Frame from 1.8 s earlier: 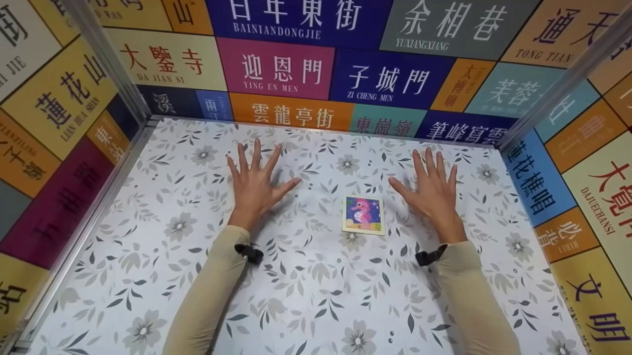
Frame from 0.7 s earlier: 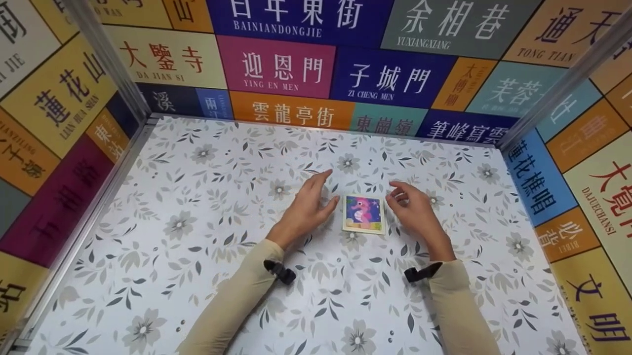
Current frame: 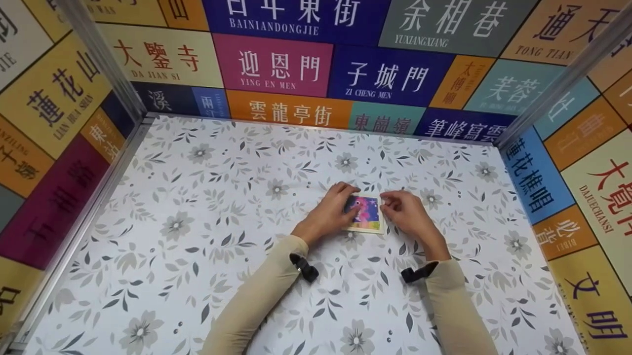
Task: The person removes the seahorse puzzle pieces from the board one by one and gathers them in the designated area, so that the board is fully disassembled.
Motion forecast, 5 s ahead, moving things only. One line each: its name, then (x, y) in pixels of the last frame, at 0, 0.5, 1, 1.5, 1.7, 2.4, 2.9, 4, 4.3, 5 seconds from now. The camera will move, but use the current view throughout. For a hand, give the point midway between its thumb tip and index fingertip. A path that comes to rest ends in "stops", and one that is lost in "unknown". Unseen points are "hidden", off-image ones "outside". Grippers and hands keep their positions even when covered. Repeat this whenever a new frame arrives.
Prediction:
left hand: (365, 195) (371, 197) (373, 197) (376, 196) (377, 196) (375, 199) (377, 198) stops

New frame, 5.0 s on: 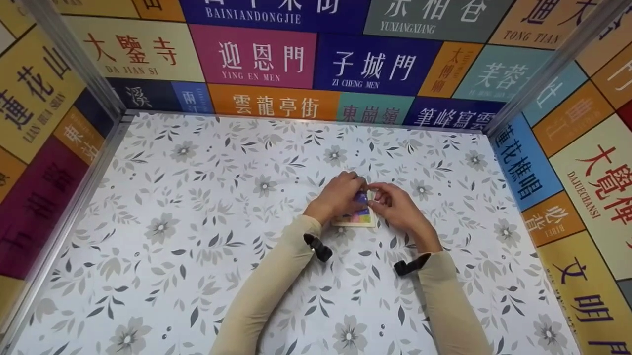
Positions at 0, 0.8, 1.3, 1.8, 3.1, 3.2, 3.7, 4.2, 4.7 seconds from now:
left hand: (371, 193) (371, 192) (371, 194) (372, 195) (374, 193) (373, 193) (365, 192) (367, 191) (360, 182)

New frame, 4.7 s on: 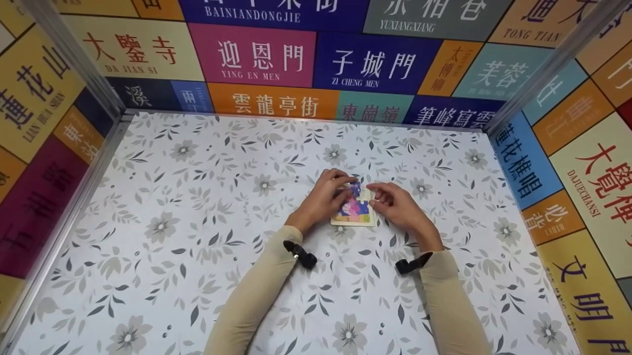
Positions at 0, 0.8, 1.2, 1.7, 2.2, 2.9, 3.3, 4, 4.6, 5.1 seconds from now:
blue corner puzzle piece with white dots: (354, 186) (323, 190) stops
left hand: (360, 181) (327, 183) (326, 184) (326, 185) (328, 181) (361, 188) stops

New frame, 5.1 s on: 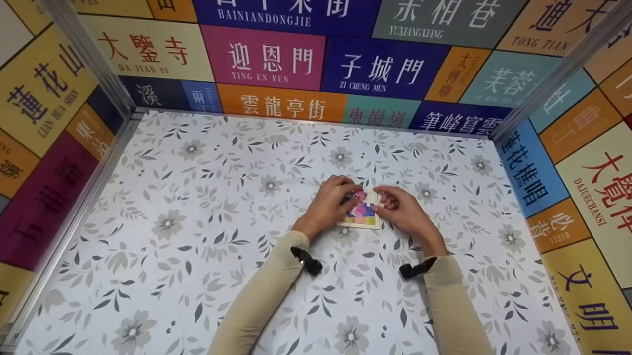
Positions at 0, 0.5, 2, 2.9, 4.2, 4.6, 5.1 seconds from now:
pink seahorse head puzzle piece: (358, 196) (350, 190) (315, 191) (315, 190) hidden hidden hidden
left hand: (367, 189) (356, 187) (320, 186) (320, 185) (356, 196) stops

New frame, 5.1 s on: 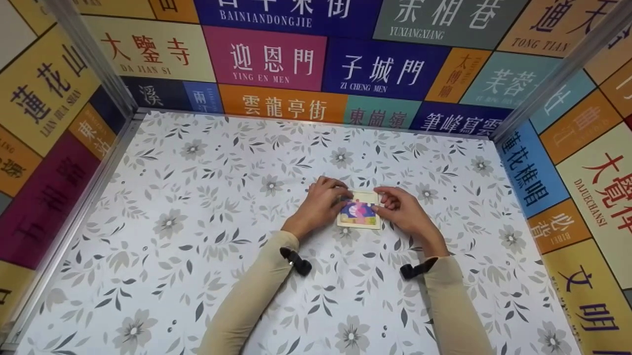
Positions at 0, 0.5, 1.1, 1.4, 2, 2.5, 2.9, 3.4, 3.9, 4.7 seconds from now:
green and blue corner puzzle piece: (347, 196) (346, 196) (344, 195) (344, 194) (342, 188) (325, 187) (304, 185) (298, 189) stops
left hand: (356, 195) (355, 192) (354, 192) (354, 191) (351, 185) (332, 182) (313, 181) (305, 185) stops

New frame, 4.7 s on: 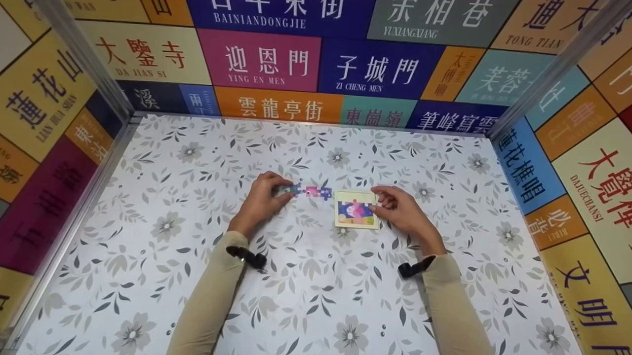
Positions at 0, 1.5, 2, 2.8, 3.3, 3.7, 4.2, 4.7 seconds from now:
left hand: (299, 185) (364, 204) (370, 203) (371, 203) (370, 202) (370, 200) (370, 199) (370, 195)

